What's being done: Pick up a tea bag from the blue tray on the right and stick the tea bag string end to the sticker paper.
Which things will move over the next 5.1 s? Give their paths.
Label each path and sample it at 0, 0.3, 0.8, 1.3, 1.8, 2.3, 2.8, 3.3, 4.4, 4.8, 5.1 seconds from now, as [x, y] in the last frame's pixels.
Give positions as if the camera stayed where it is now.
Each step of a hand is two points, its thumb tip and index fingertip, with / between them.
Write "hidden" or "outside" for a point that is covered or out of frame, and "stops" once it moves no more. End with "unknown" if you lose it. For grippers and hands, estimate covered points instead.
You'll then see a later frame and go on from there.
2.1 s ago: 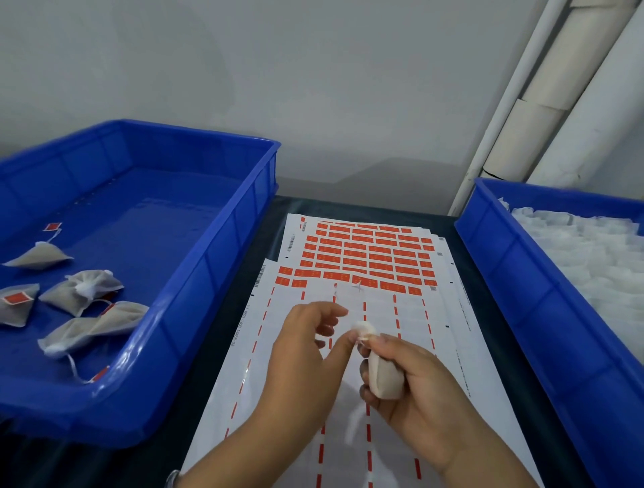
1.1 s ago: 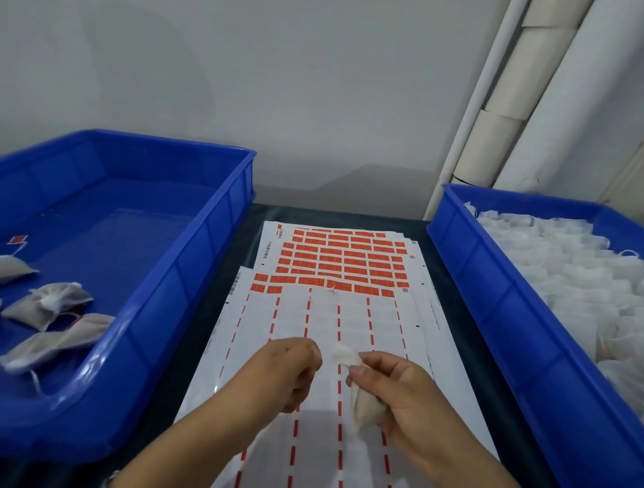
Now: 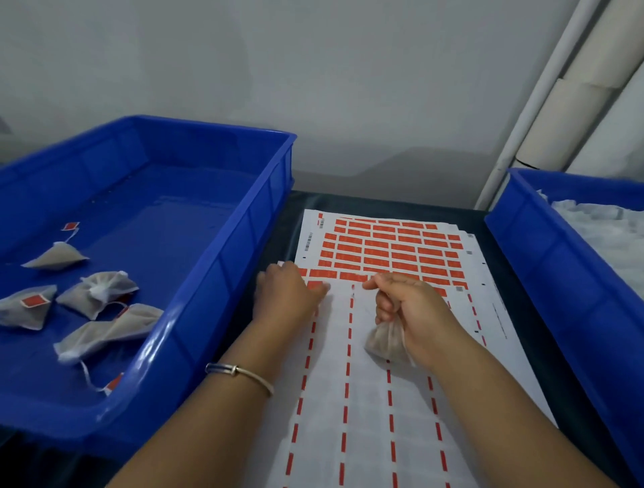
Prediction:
white drawstring tea bag: [389, 341] [375, 319] [383, 307] [387, 308] [379, 314] [379, 314] [380, 314] [377, 311] [370, 303] [369, 311] [370, 311]
red and white sticker tag: [311, 285] [311, 285] [311, 285] [327, 288] [328, 289] [323, 286] [308, 268] [281, 251] [318, 272] [327, 276] [328, 278]
white sheet with red stickers: [364, 374] [364, 374] [364, 374] [374, 358] [371, 358] [370, 354] stops
left hand: [326, 285]/[295, 269] [328, 287]/[304, 266] [340, 297]/[320, 269] [341, 295]/[334, 279] [340, 296]/[335, 284] [332, 283]/[332, 278] [297, 262]/[302, 267] [266, 249]/[274, 252] [302, 257]/[309, 260] [314, 261]/[321, 266] [316, 260]/[323, 267]
right hand: [374, 277]/[361, 288] [342, 272]/[341, 265] [336, 293]/[342, 281] [341, 291]/[337, 266] [333, 290]/[337, 255] [333, 289]/[337, 253] [335, 284]/[341, 261] [341, 275]/[347, 258] [330, 266]/[335, 267] [323, 277]/[329, 281] [323, 276]/[331, 278]

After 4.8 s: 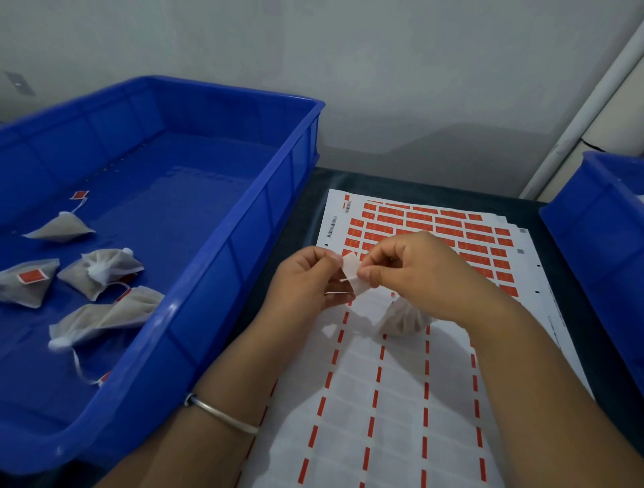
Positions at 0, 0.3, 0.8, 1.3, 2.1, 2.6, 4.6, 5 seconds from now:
white drawstring tea bag: [404, 318] [404, 318] [404, 317] [406, 321] [399, 327] [398, 338] hidden hidden
red and white sticker tag: [355, 274] [356, 276] [360, 270] [364, 269] [370, 263] [371, 265] hidden hidden
left hand: [339, 251]/[347, 258] [341, 251]/[349, 259] [365, 264]/[367, 263] [354, 270]/[368, 261] [376, 274]/[381, 255] [376, 283]/[389, 260] unknown
right hand: [349, 272]/[357, 279] [349, 271]/[359, 276] [351, 262]/[359, 264] [369, 265]/[364, 262] [368, 275]/[361, 253] [366, 279]/[354, 258] unknown

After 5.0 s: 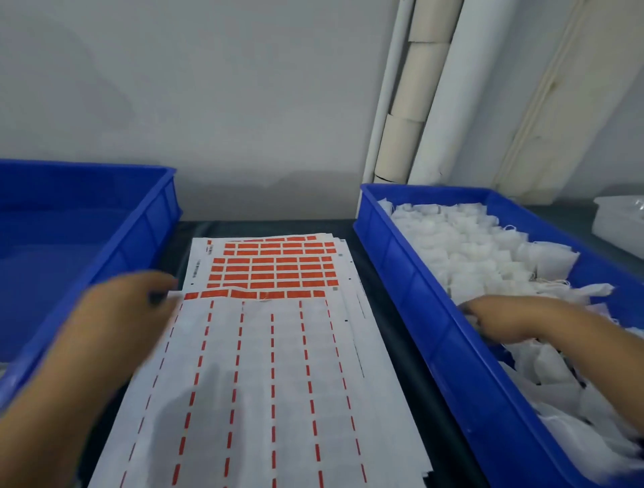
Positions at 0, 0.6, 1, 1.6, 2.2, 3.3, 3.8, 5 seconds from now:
white drawstring tea bag: [473, 322] [504, 269] [331, 347] [294, 379] [313, 394] [300, 380] [298, 364] [307, 380]
left hand: [197, 303]/[197, 288] [298, 378]/[298, 359] [332, 346]/[319, 307] [289, 339]/[296, 349] [231, 316]/[236, 320] [284, 338]/[284, 350] [289, 342]/[284, 333] [299, 355]/[297, 351]
right hand: [474, 338]/[454, 329] [512, 249]/[520, 252] [335, 326]/[331, 323] [288, 357]/[285, 345] [284, 377]/[287, 388] [267, 380]/[283, 365] [284, 363]/[284, 354] [284, 354]/[275, 370]

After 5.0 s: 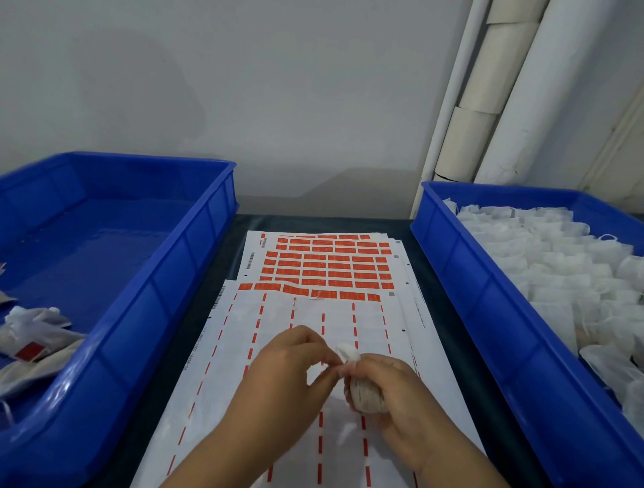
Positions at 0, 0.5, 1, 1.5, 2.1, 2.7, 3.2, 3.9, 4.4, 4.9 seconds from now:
white drawstring tea bag: [364, 390] [370, 385] [369, 403] [382, 369] [408, 326] [411, 332] [407, 334] stops
white sheet with red stickers: [304, 374] [304, 374] [304, 374] [304, 374] [304, 374] [304, 374] [303, 365] [303, 362] [305, 359] [307, 356]
left hand: [357, 362]/[355, 357] [335, 354]/[337, 386] [291, 299]/[292, 307] [318, 268]/[326, 281] [376, 300]/[367, 282] [376, 293]/[370, 283] [387, 296]/[378, 288] [384, 299]/[376, 288] stops
right hand: [339, 359]/[329, 374] [346, 363]/[336, 364] [339, 385]/[320, 354] [360, 316]/[345, 326] [400, 279]/[394, 284] [382, 292]/[386, 283] [379, 295]/[380, 291] stops

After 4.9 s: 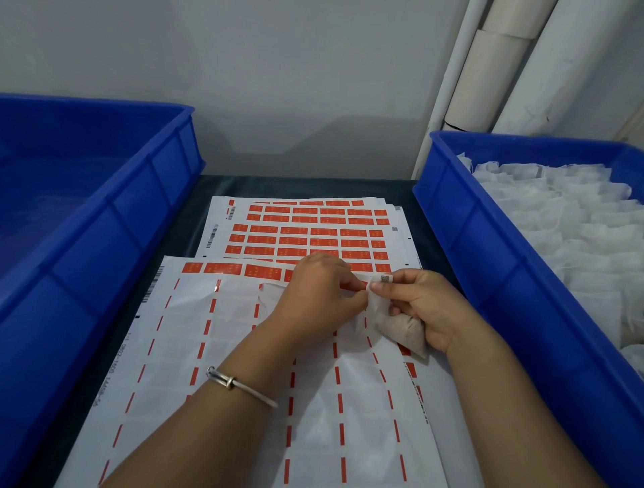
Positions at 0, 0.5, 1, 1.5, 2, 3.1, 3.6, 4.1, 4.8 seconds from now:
white drawstring tea bag: [404, 331] [405, 329] [411, 334] [409, 335] [390, 339] [381, 344] [378, 340] [375, 341] [367, 340]
red and white sticker tag: [359, 286] [346, 272] [302, 282] [319, 290] [316, 286] [324, 310] [328, 299] [329, 294] [329, 285]
white sheet with red stickers: [281, 356] [286, 357] [273, 373] stops
left hand: [372, 286]/[368, 278] [348, 261]/[339, 261] [293, 271]/[292, 283] [303, 283]/[305, 295] [294, 278]/[302, 290] [309, 298]/[318, 309] [319, 304]/[321, 306] [314, 301]/[324, 293] [317, 300]/[329, 287]
right hand: [369, 284]/[370, 279] [373, 279]/[373, 274] [388, 270]/[400, 265] [389, 292]/[387, 277] [364, 281]/[368, 262] [312, 304]/[319, 269] [320, 294]/[333, 268] [325, 307]/[326, 275] [319, 295]/[319, 284]

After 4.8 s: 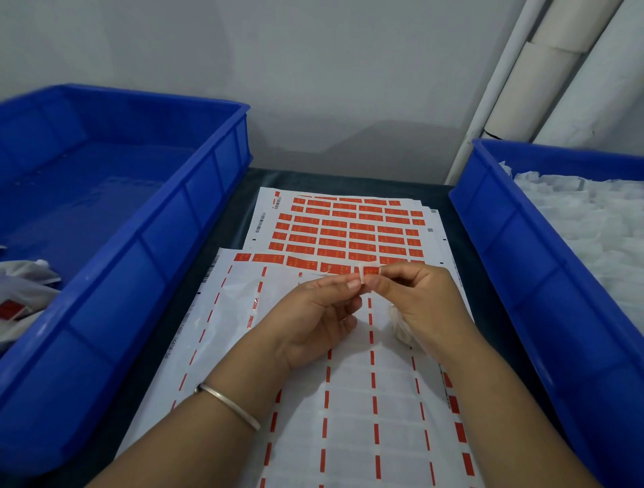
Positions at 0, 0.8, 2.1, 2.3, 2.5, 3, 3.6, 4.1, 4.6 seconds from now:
white drawstring tea bag: [402, 327] [403, 332] [113, 260] [55, 246] stops
white drawstring tea bag: hidden hidden [643, 335] [641, 338] [639, 339] outside [345, 300] [339, 296] [325, 300]
red and white sticker tag: [367, 275] [371, 270] [131, 233] [81, 226] stops
left hand: [364, 282]/[373, 273] [370, 275]/[380, 279] [179, 135]/[174, 114] [350, 251]/[355, 235] [407, 303]/[412, 291] [436, 292]/[445, 289] [335, 262]/[337, 261] [371, 283]/[368, 271] [348, 282]/[348, 287]
right hand: [369, 277]/[366, 269] [379, 267]/[374, 263] outside/[618, 245] [607, 305]/[582, 284] [583, 293]/[580, 292] [633, 127]/outside [368, 276]/[369, 298] [378, 262]/[357, 283] [424, 245]/[399, 264]

